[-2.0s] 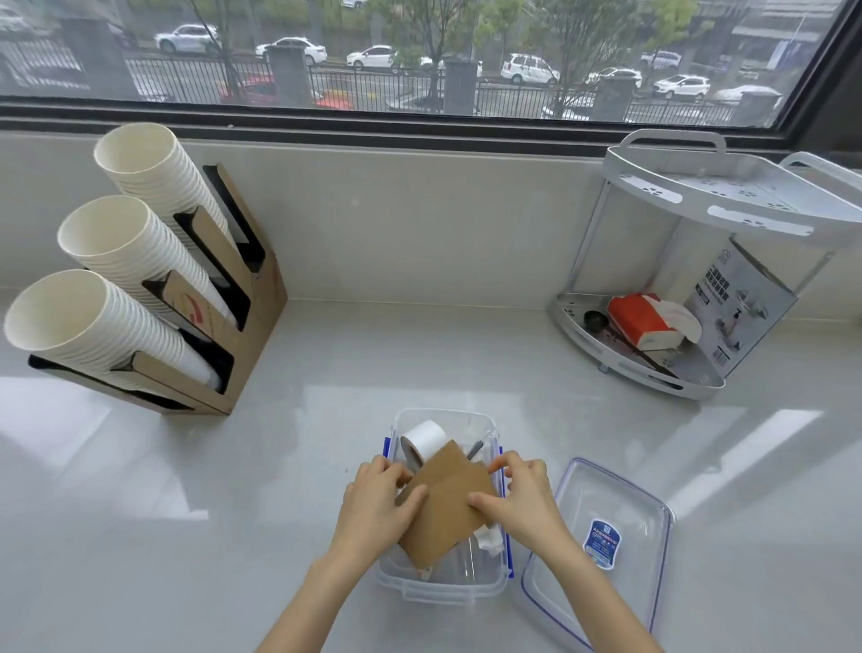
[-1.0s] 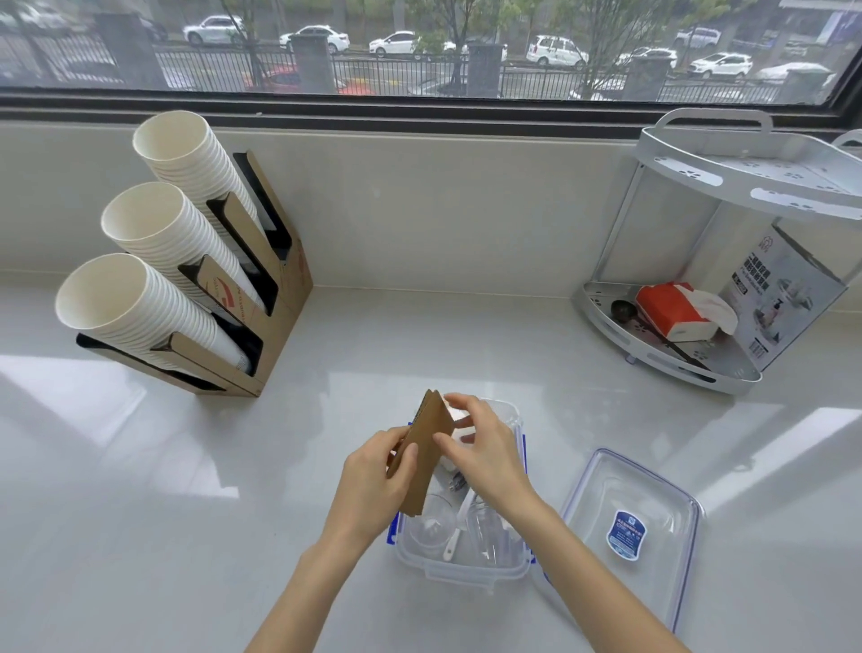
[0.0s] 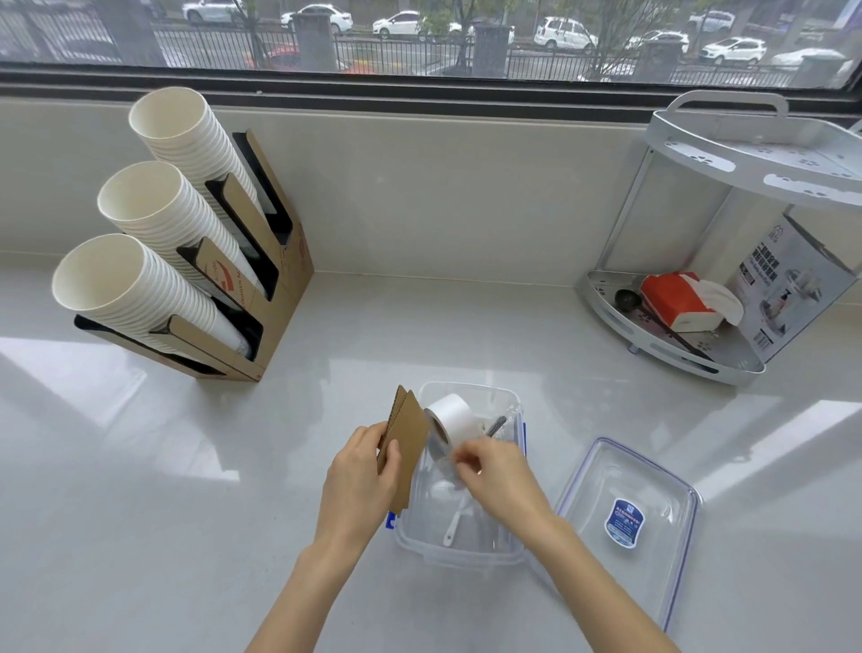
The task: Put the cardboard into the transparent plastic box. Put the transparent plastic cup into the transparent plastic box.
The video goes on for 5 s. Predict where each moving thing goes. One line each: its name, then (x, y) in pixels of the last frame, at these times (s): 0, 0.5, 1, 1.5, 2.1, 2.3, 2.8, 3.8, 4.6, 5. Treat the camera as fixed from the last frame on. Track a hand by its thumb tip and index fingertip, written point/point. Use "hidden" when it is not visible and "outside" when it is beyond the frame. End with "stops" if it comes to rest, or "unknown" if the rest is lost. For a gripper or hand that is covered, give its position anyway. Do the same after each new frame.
brown cardboard sleeves: (404, 444) (423, 456) (423, 462) (413, 515) stops
transparent plastic cup: (482, 512) (488, 459) (496, 462) (523, 461) (512, 441) (501, 443) (467, 472) (423, 454) (448, 473) (445, 507)
transparent plastic cup: (436, 494) (454, 496) (467, 498) (479, 499) (476, 487) (477, 478) (468, 478) (422, 460) (448, 480) (445, 512)
white plastic spoon: (457, 516) (457, 516) (457, 516) (457, 516) (457, 516) (457, 516) (457, 516) (466, 533) hidden hidden
left hand: (391, 436)/(396, 420) (414, 465)/(411, 423) (427, 465)/(415, 421) (484, 488)/(479, 471) (485, 498)/(480, 489) (485, 496)/(474, 463) (478, 486)/(457, 427) (431, 454)/(414, 414) (462, 469)/(446, 438) (458, 484)/(452, 466)
right hand: (468, 453)/(453, 455) (508, 441)/(492, 438) (521, 442)/(506, 439) (539, 441)/(525, 436) (540, 426)/(519, 428) (528, 423)/(507, 430) (489, 447)/(476, 449) (479, 506)/(471, 500) (458, 468)/(449, 464) (452, 482)/(441, 483)

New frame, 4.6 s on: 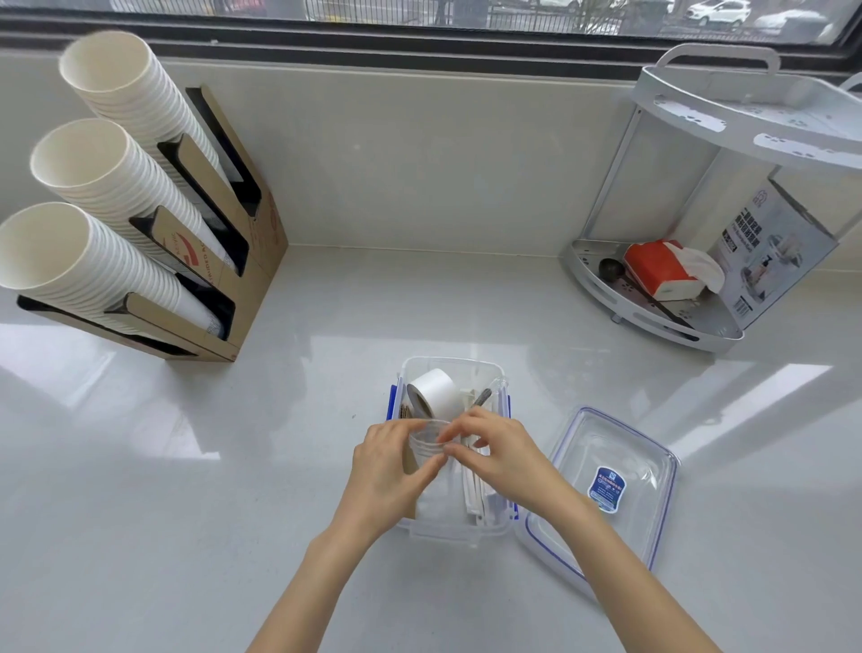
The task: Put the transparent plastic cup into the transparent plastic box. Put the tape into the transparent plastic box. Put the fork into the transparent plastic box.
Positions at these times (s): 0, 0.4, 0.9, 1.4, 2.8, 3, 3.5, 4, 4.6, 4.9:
transparent plastic cup: (431, 450) (429, 483) stops
transparent plastic cup: (431, 456) (429, 488) stops
black plastic fork: (478, 403) (478, 403) (478, 403) (478, 403) (448, 411) (451, 417) (453, 413) (474, 379) (501, 371) (491, 377)
left hand: (446, 444)/(430, 414) (442, 460)/(436, 442) (432, 455)/(432, 430) (431, 409)/(411, 358) (437, 414)/(432, 359) (436, 414)/(432, 359) (423, 421)/(434, 362) (433, 405)/(426, 365) (480, 438)/(453, 426) (479, 459)/(463, 441)
right hand: (442, 443)/(432, 440) (436, 458)/(425, 458) (437, 453)/(430, 450) (431, 405)/(449, 372) (481, 407)/(472, 394) (480, 427)/(474, 417) (491, 435)/(477, 425) (507, 392)/(498, 389) (501, 419)/(503, 424) (498, 423)/(500, 427)

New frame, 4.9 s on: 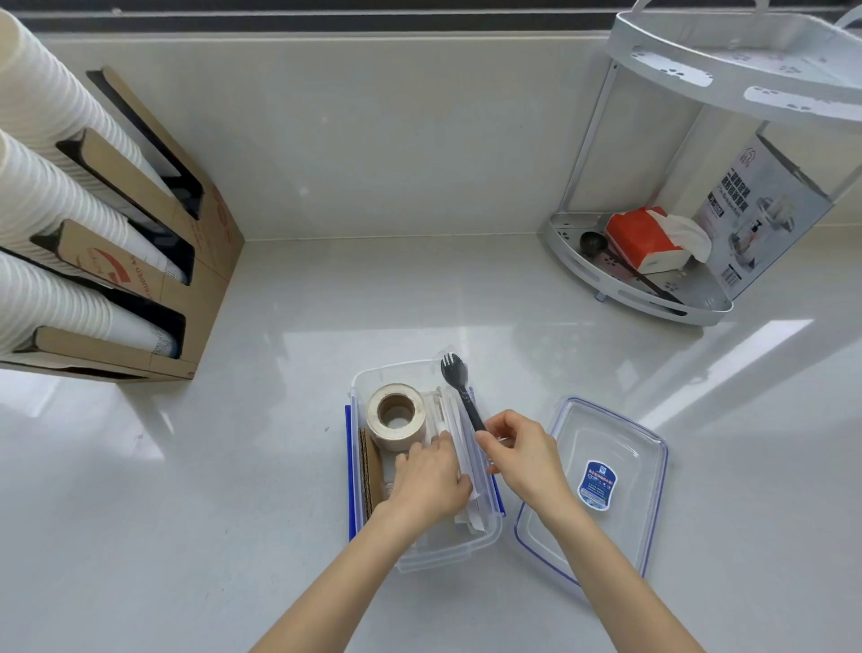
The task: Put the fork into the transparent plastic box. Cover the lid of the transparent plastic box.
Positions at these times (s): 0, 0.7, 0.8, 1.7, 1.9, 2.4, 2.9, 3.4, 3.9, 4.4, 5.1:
black plastic fork: (463, 392) (464, 392) (464, 392) (466, 392) (468, 391) (448, 448) (443, 478) stops
white plastic spoon: (450, 473) (448, 446) (456, 475) (458, 486) (454, 475) (417, 452) (422, 471) (432, 504) (434, 490) (436, 476) (436, 476)
clear lid with blue trim: (594, 491) (594, 491) (594, 491) (594, 491) (594, 491) (594, 491) (594, 491) (594, 491) (594, 491) (601, 499) (610, 476)
left hand: (462, 467)/(445, 448) (454, 461)/(458, 431) (450, 452)/(461, 436) (436, 431)/(444, 410) (444, 405)/(447, 405) (399, 391)/(414, 390) (415, 405)/(428, 402) (423, 432)/(434, 426) (482, 417)/(489, 392) (585, 493)/(557, 441) (581, 468)/(551, 416)
right hand: (480, 429)/(481, 434) (480, 428)/(480, 430) (481, 427)/(480, 430) (482, 426)/(482, 428) (485, 425)/(485, 432) (463, 469)/(464, 449) (462, 460)/(460, 451) (480, 446)/(479, 425) (516, 443)/(514, 427) (643, 506)/(662, 490) (654, 498)/(658, 493)

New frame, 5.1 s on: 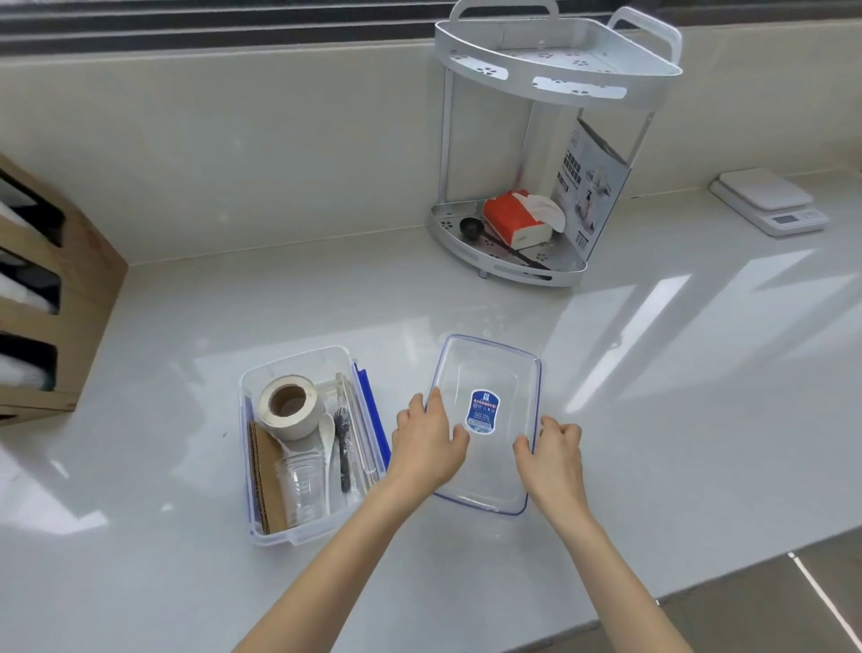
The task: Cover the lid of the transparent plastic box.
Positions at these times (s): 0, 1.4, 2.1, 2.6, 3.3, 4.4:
clear lid with blue trim: (482, 421) (309, 427) stops
left hand: (454, 418)/(428, 380) (253, 448)/(240, 423) (255, 445)/(241, 420) (253, 444)/(240, 419) (255, 444)/(217, 437) (257, 443)/(238, 421)
right hand: (522, 433)/(530, 431) (355, 406)/(362, 383) (354, 412)/(389, 410) (356, 407)/(372, 406) (354, 408)/(370, 403) (355, 408)/(371, 399)

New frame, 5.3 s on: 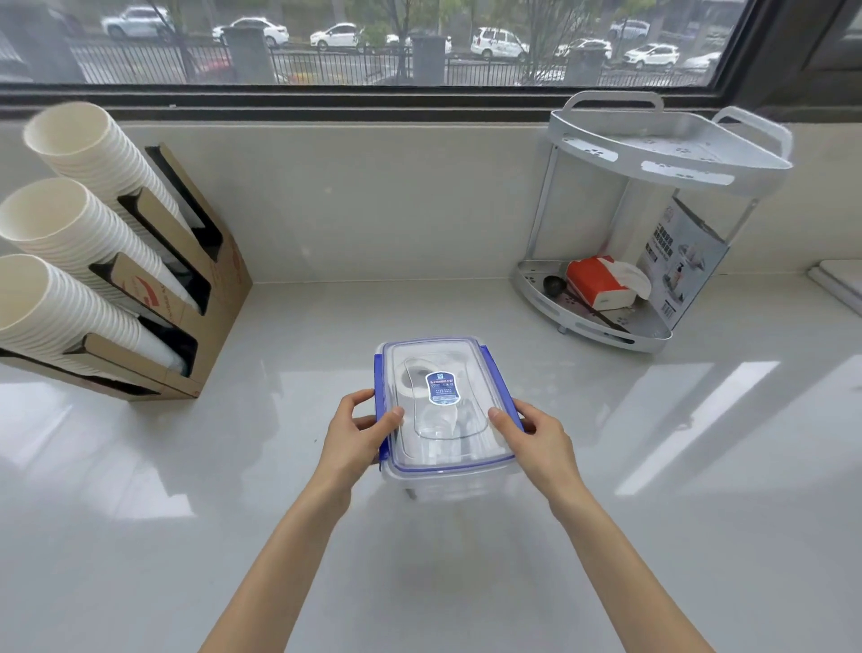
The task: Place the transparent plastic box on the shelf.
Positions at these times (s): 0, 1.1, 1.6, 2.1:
clear lid with blue trim: (443, 401) (618, 160) (675, 70) (685, 65)
transparent plastic box with blue latches: (444, 423) (623, 188) (677, 97) (683, 91)
left hand: (401, 405)/(380, 388) (577, 175)/(573, 182) (641, 88)/(641, 93) (665, 85)/(661, 89)
right hand: (493, 406)/(492, 400) (698, 138)/(684, 140) (748, 48)/(734, 57) (750, 42)/(741, 48)

